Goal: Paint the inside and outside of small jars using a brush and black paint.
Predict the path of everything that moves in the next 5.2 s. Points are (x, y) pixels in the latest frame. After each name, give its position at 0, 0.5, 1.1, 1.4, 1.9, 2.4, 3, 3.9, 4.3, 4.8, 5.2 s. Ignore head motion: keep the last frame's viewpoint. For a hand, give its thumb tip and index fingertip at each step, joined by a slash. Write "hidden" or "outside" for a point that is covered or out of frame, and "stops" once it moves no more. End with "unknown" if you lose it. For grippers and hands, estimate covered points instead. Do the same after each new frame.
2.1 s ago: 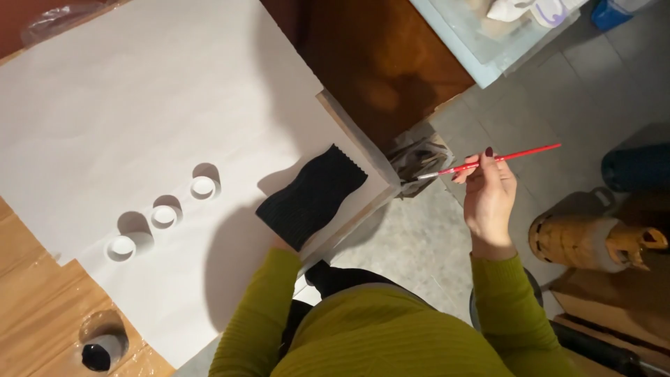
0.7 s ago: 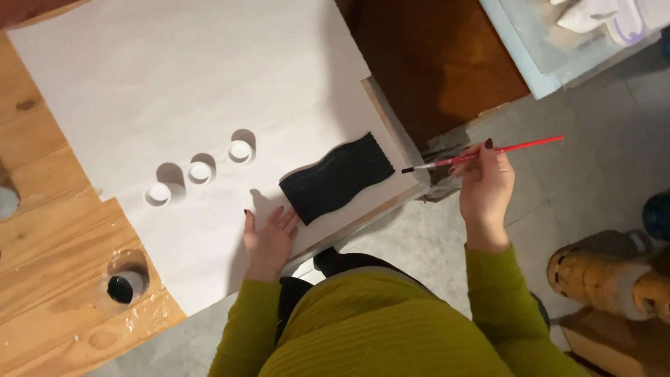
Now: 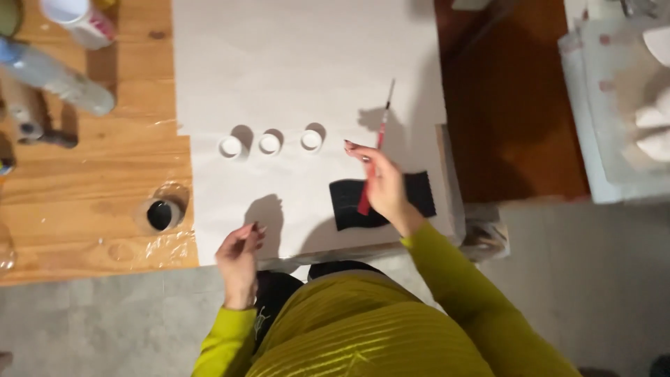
red-handled paintbrush: (375, 159) (342, 135) (352, 191) (353, 209) (331, 221) (333, 210) (336, 195) (203, 208) (202, 207) (237, 184) (155, 315)
small white cylindrical jar: (311, 139) (315, 146) (257, 245) (241, 285) (206, 312) (208, 285) (219, 251) (92, 309) (46, 300) (7, 301) outside
left hand: (256, 233)/(256, 224) (202, 271)/(212, 271) (123, 261)/(217, 233) (67, 320)/(201, 266) outside/(191, 308) (163, 284)/(183, 301) (196, 247)/(205, 236) (89, 295)/(142, 264) (78, 286)/(119, 258) (122, 301)/(104, 248) (118, 283)/(71, 249)
right hand: (367, 161)/(358, 151) (314, 156)/(331, 144) (315, 216)/(344, 195) (314, 243)/(337, 215) (296, 255)/(324, 223) (295, 242)/(328, 209) (297, 227)/(330, 203) (195, 210)/(191, 211) (197, 212)/(202, 210) (221, 194)/(212, 191) (137, 304)/(108, 306)

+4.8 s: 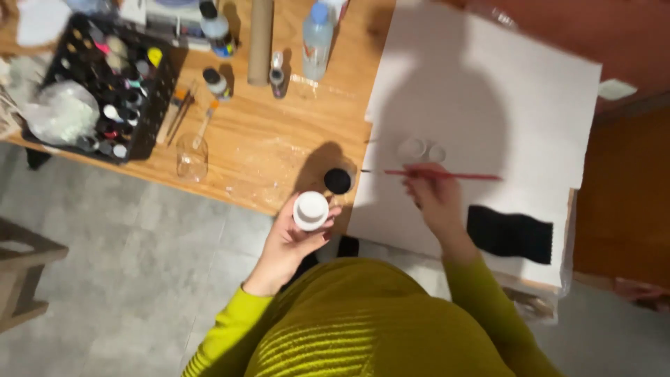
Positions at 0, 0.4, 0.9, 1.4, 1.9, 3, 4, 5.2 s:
red-handled paintbrush: (432, 175) (462, 262) (438, 277) (455, 294) (462, 294) (461, 304) (453, 285) (444, 301)
small white cylindrical jar: (311, 210) (332, 217) (338, 223) (339, 230) (339, 230) (344, 229) (341, 230) (338, 228)
left hand: (324, 241)/(319, 191) (351, 225)/(331, 184) (355, 228)/(333, 188) (352, 232)/(335, 191) (355, 231)/(336, 191) (352, 229)/(337, 192) (337, 225)/(330, 194) (332, 224)/(331, 197)
right hand: (412, 178)/(404, 173) (435, 248)/(419, 243) (403, 259)/(398, 252) (422, 272)/(412, 267) (424, 274)/(413, 271) (425, 271)/(416, 270) (417, 264)/(409, 261) (420, 270)/(410, 266)

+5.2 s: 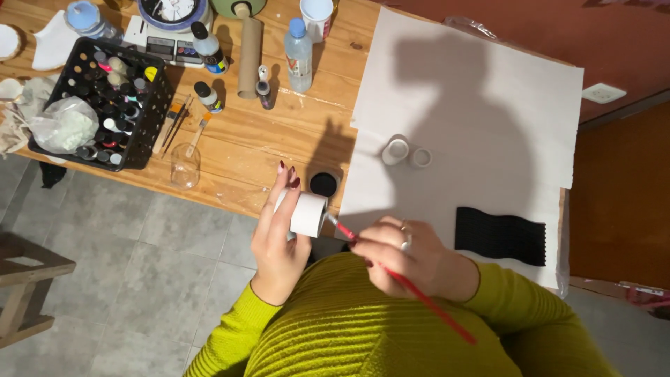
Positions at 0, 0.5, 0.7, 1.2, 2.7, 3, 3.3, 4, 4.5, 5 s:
red-handled paintbrush: (398, 276) (405, 274) (407, 271) (440, 234) (411, 287) (414, 287) (423, 280) (336, 183) (429, 190) (409, 295)
small white cylindrical jar: (304, 214) (303, 215) (303, 215) (302, 215) (316, 224) (318, 222) (317, 224) (278, 214) (290, 214) (313, 214)
right hand: (377, 249)/(364, 242) (378, 250)/(365, 244) (377, 250)/(366, 243) (401, 235)/(388, 236) (383, 261)/(372, 253) (386, 258)/(374, 248) (389, 257)/(377, 249) (334, 186)/(331, 183) (409, 189)/(399, 188) (382, 263)/(372, 257)

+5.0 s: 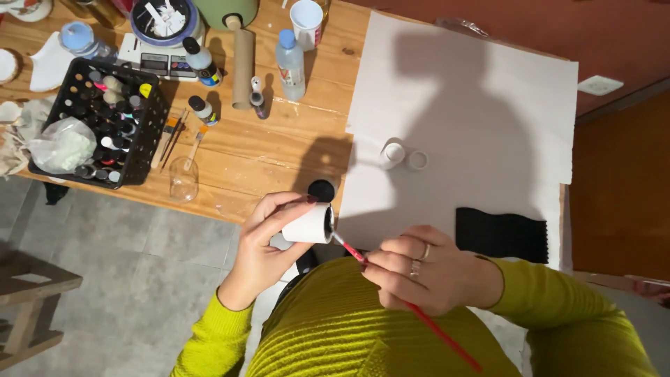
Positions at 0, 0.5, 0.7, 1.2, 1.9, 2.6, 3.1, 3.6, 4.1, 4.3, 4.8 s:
red-handled paintbrush: (406, 301) (410, 289) (420, 276) (490, 214) (422, 281) (443, 276) (448, 255) (478, 217) (475, 263) (450, 261) (445, 266)
small white cylindrical jar: (309, 222) (307, 222) (306, 220) (309, 195) (316, 197) (313, 197) (316, 199) (317, 206) (305, 205) (311, 206) (310, 210)
left hand: (315, 237)/(310, 202) (308, 232)/(311, 205) (310, 228)/(311, 203) (314, 222)/(299, 173) (311, 224)/(314, 192) (309, 224)/(309, 192) (312, 225)/(313, 204) (312, 230)/(310, 201) (298, 234)/(289, 185) (303, 234)/(296, 184) (302, 237)/(296, 185)
right hand: (379, 269)/(368, 264) (380, 262)/(370, 258) (383, 254)/(374, 250) (471, 202)/(453, 200) (403, 248)/(387, 242) (416, 239)/(399, 239) (417, 238)/(407, 229) (427, 221)/(418, 217) (445, 246)/(436, 244) (424, 246)/(413, 237) (421, 250)/(407, 243)

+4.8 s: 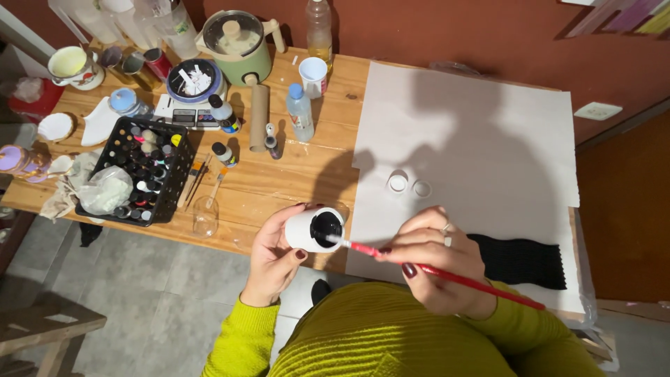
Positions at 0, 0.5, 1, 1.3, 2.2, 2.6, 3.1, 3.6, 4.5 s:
red-handled paintbrush: (431, 270) (437, 266) (439, 269) (441, 273) (450, 278) (454, 272) (462, 259) (462, 250) (443, 277)
small white cylindrical jar: (315, 229) (315, 232) (314, 234) (314, 234) (309, 236) (308, 237) stops
left hand: (308, 254)/(303, 207) (305, 252)/(303, 205) (302, 251)/(304, 204) (300, 250)/(304, 203) (286, 242)/(305, 203) stops
right hand: (410, 257)/(396, 250) (419, 254)/(402, 252) (424, 261)/(403, 259) (421, 265)/(400, 262) (420, 272)/(401, 275) (431, 265)/(411, 267) (433, 256)/(416, 264) (434, 245)/(420, 257) (421, 256)/(400, 261)

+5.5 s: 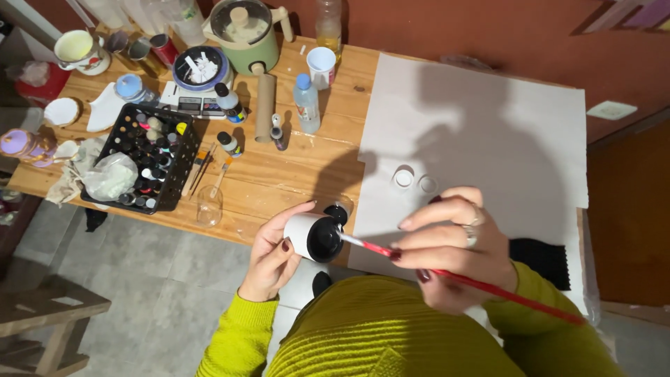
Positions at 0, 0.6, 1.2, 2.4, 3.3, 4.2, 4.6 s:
red-handled paintbrush: (456, 276) (465, 271) (431, 293) (481, 219) (429, 296) (426, 291) (424, 290)
small white cylindrical jar: (313, 237) (314, 236) (315, 228) (304, 216) (312, 227) stops
right hand: (431, 259)/(411, 260) (429, 252)/(416, 251) (410, 269)/(392, 261) (449, 225)/(429, 226) (402, 274)/(390, 263) (408, 275)/(396, 263) (411, 281)/(397, 268)

